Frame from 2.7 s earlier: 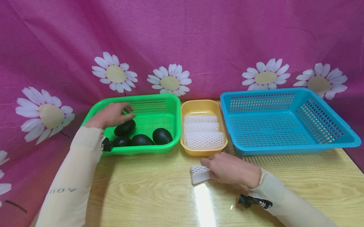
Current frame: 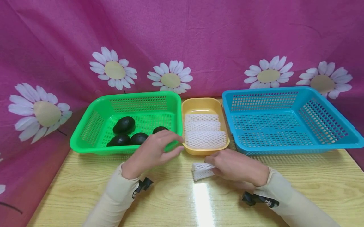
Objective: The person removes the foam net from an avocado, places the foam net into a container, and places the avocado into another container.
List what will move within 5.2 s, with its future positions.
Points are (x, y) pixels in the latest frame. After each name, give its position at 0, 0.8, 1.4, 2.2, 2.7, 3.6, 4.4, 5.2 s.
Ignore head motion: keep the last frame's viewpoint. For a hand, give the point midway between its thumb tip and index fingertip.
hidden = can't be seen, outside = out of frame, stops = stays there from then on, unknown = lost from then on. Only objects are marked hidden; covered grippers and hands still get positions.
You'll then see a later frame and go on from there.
white foam net sleeve: (205, 171) (208, 164) (211, 157) (212, 143) (211, 132) (205, 117) (202, 107) (197, 104)
left hand: (185, 145) (192, 152) (193, 153) (192, 144) (189, 135) (186, 127) (186, 124) (188, 127)
right hand: (212, 167) (216, 162) (218, 155) (219, 145) (217, 135) (212, 117) (209, 108) (203, 104)

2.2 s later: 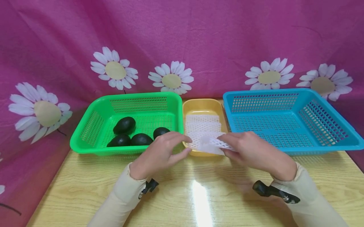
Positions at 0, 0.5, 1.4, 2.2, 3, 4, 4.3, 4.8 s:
white foam net sleeve: (213, 144) (212, 133) (206, 118) (203, 108) (198, 104) (197, 108) (197, 111) (199, 113)
left hand: (193, 145) (190, 136) (187, 128) (187, 124) (189, 127) (188, 126) (190, 123) (190, 118)
right hand: (220, 146) (218, 136) (213, 118) (210, 109) (204, 105) (200, 108) (200, 111) (198, 114)

